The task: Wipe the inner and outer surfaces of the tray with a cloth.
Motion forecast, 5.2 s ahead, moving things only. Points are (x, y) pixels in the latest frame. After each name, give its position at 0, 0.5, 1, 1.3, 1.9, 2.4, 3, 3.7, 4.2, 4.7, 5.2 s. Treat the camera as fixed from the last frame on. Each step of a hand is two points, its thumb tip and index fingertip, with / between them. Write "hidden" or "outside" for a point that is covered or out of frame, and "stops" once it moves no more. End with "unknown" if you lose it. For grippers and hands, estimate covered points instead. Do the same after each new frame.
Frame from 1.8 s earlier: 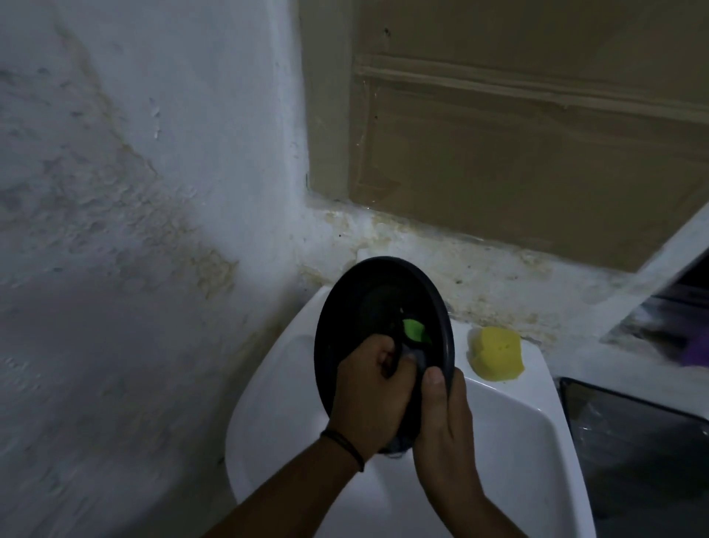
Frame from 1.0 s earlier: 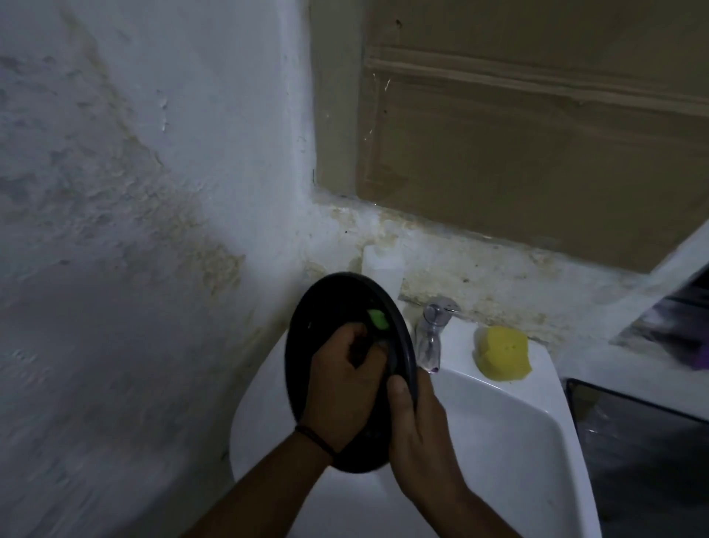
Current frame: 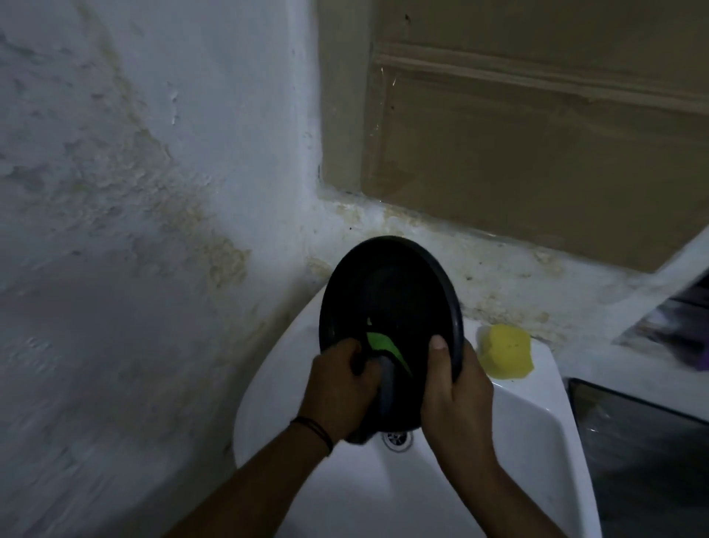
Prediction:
round black tray: (390, 335) (368, 344) (353, 366) (353, 385) (358, 380) (336, 399) (341, 376) (336, 374) (323, 377) (335, 366) (331, 341)
gray and green cloth: (382, 379) (352, 335) (311, 354) (312, 365) (338, 361) (323, 333) (317, 321) (327, 313) (376, 324) (327, 314) (341, 315)
left hand: (370, 360)/(359, 378) (351, 306)/(378, 302) (334, 332)/(349, 327) (310, 342)/(331, 335) (326, 358)/(345, 344) (312, 353)/(329, 329) (326, 361)/(330, 332) (308, 365)/(322, 337) (296, 363)/(312, 334) (288, 341)/(310, 316) (302, 320)/(311, 306)
right hand: (438, 339)/(420, 326) (406, 341)/(411, 303) (374, 438)/(374, 363) (336, 449)/(343, 385) (357, 352)/(358, 352) (328, 351)/(335, 311) (324, 348)/(312, 328) (330, 331)/(316, 308) (384, 326)/(377, 302) (341, 343)/(328, 314) (331, 339)/(322, 319)

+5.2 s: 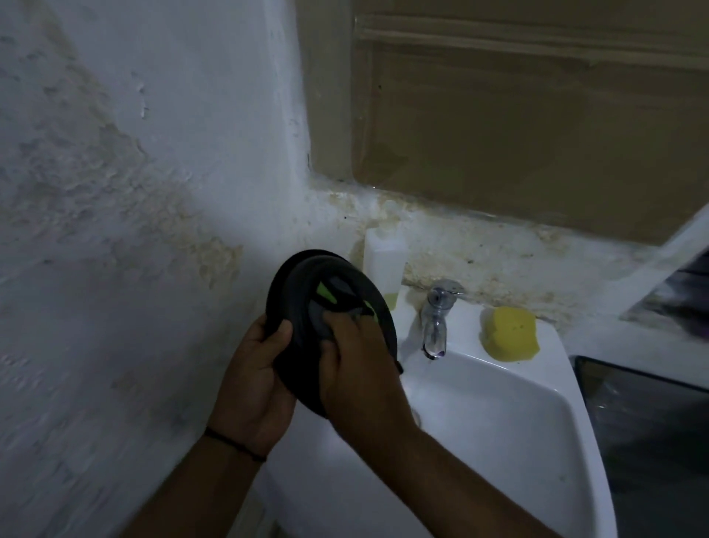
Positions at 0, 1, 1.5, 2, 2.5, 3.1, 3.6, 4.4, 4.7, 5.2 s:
round black tray: (329, 335) (335, 381) (340, 377) (377, 389) (383, 370) (382, 399) (378, 385) (388, 356) (384, 368) (368, 387)
gray and green cloth: (338, 308) (349, 338) (364, 357) (345, 354) (332, 316) (368, 315) (416, 343) (407, 379) (419, 395) (420, 370)
left hand: (297, 316)/(307, 300) (266, 366)/(293, 341) (243, 350)/(274, 331) (348, 329)/(351, 334) (346, 300)/(343, 294) (373, 303)/(386, 297) (417, 342)/(425, 313) (401, 378)/(403, 348) (410, 393)/(417, 362) (418, 361)/(421, 329)
right hand: (328, 334)/(320, 313) (335, 346)/(341, 302) (399, 343)/(385, 335) (386, 343)/(386, 374) (377, 361)/(378, 383) (393, 341)/(394, 370) (424, 325)/(419, 330) (450, 302)/(427, 306) (444, 311)/(422, 317) (427, 334)/(403, 333)

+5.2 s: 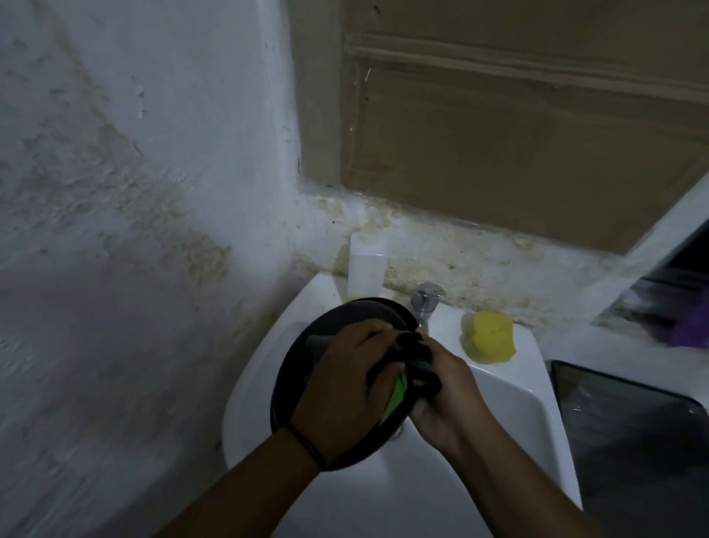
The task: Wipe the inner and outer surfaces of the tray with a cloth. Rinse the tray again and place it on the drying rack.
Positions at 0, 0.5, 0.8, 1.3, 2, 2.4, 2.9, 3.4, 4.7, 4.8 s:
round black tray: (349, 383) (389, 348) (384, 378) (358, 394) (335, 391) (325, 397) (332, 410) (397, 432) (396, 447) (396, 447)
gray and green cloth: (399, 366) (349, 384) (347, 360) (343, 324) (261, 320) (246, 335) (247, 363) (266, 385) (548, 469) (566, 469)
left hand: (396, 357)/(401, 327) (351, 392)/(344, 355) (337, 336)/(341, 326) (337, 307)/(345, 305) (276, 336)/(300, 319) (261, 337)/(281, 348) (275, 373)/(285, 385) (291, 362)/(284, 355) (567, 453)/(560, 445) (557, 464)/(567, 446)
right hand: (406, 333)/(384, 332) (461, 308)/(438, 306) (443, 324)/(414, 329) (403, 330)/(392, 365) (281, 426)/(288, 408) (304, 484)/(304, 455) (386, 437)/(401, 404) (447, 467)/(437, 457) (567, 475)/(559, 470) (599, 478)/(591, 476)

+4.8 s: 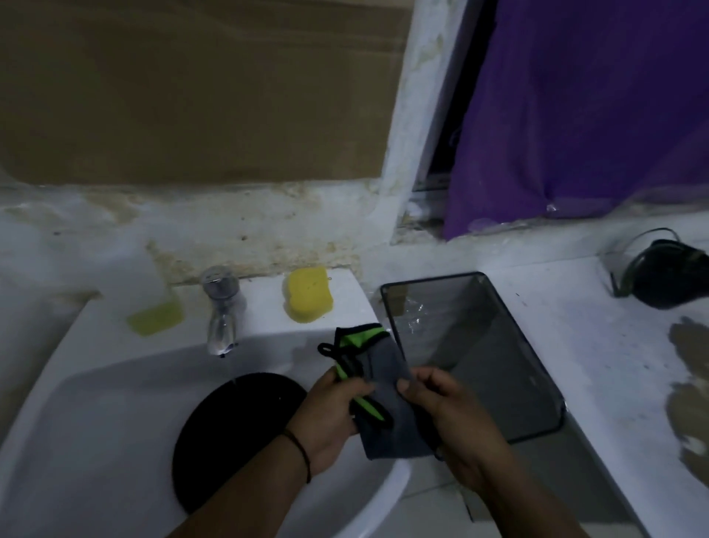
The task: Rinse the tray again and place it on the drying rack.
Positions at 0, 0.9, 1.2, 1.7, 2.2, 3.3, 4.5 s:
round black tray: (246, 447) (246, 447) (246, 447) (246, 449) (244, 439) (218, 446) (244, 443)
gray and green cloth: (379, 392) (380, 377) stops
left hand: (371, 391)/(379, 369) (384, 382)/(353, 362) (372, 383)/(366, 371) (207, 452)/(183, 446) (177, 464)/(175, 450) (171, 465)/(189, 440) (157, 398)/(194, 427)
right hand: (400, 387)/(395, 388) (406, 378)/(401, 383) (400, 372)/(404, 367) (299, 444)/(300, 449) (310, 425)/(302, 418) (191, 483)/(211, 444) (275, 419)/(288, 385)

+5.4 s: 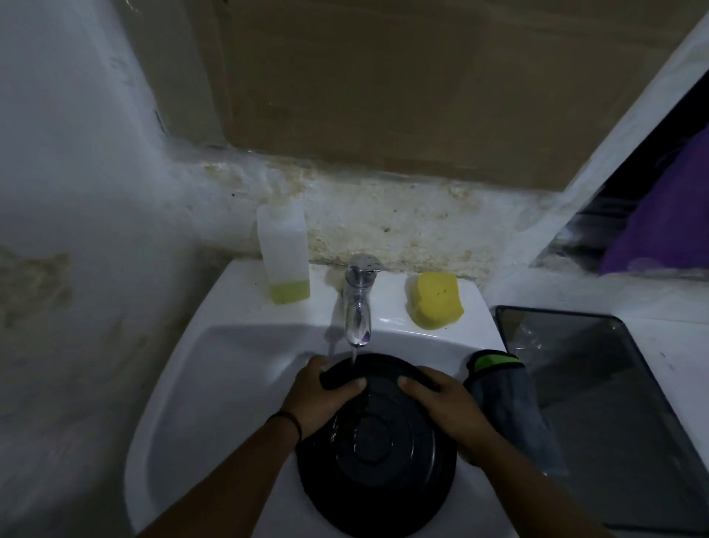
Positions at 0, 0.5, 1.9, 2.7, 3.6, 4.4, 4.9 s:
round black tray: (376, 444) (355, 424) (337, 443) (363, 434) (352, 428) (406, 416) (434, 402)
left hand: (364, 379)/(340, 365) (328, 372)/(320, 380) (333, 381)/(319, 381) (320, 391)/(328, 404) (309, 441)/(317, 403) (363, 290)/(376, 247) (374, 326)/(380, 292)
right hand: (400, 379)/(398, 376) (392, 391)/(402, 387) (351, 374)/(351, 364) (353, 392)/(378, 380) (400, 447)/(427, 427) (461, 440)/(453, 382) (493, 432)/(484, 376)

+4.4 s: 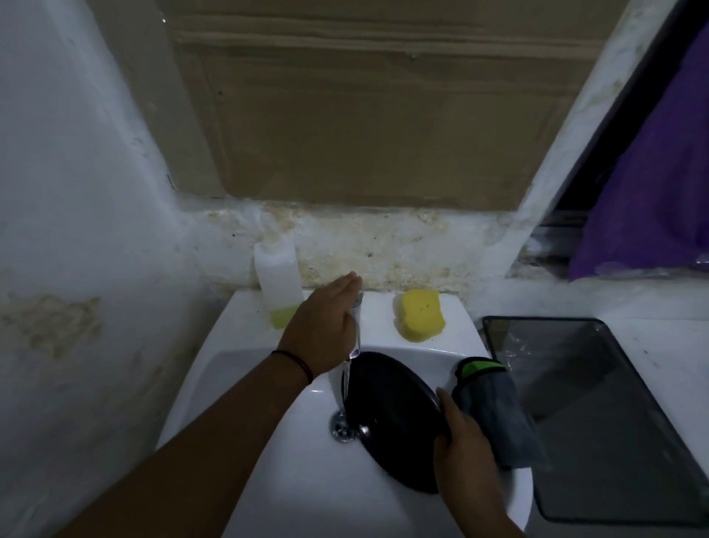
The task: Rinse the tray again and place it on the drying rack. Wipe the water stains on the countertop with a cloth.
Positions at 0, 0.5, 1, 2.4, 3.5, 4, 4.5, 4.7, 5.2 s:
round black tray: (397, 422) (419, 406) (425, 410) (437, 453) (608, 413) (596, 414) stops
gray and green cloth: (496, 410) (496, 410) (496, 410) (496, 410) (496, 410) (496, 410) (500, 414) (500, 415) (556, 421)
left hand: (346, 309)/(356, 271) (357, 339)/(363, 310) (332, 354)/(342, 391) (376, 423)/(362, 428) (572, 415)/(584, 412) (600, 419)/(549, 384) (501, 400)/(455, 415) (488, 410)/(473, 435) (521, 418)/(530, 413)
right hand: (446, 440)/(437, 388) (473, 429)/(462, 379) (501, 434)/(488, 406) (519, 444)/(503, 420) (643, 426)/(639, 412) (626, 433)/(631, 426) (554, 415)/(542, 412) (520, 417)/(510, 420) (576, 429)/(553, 412)

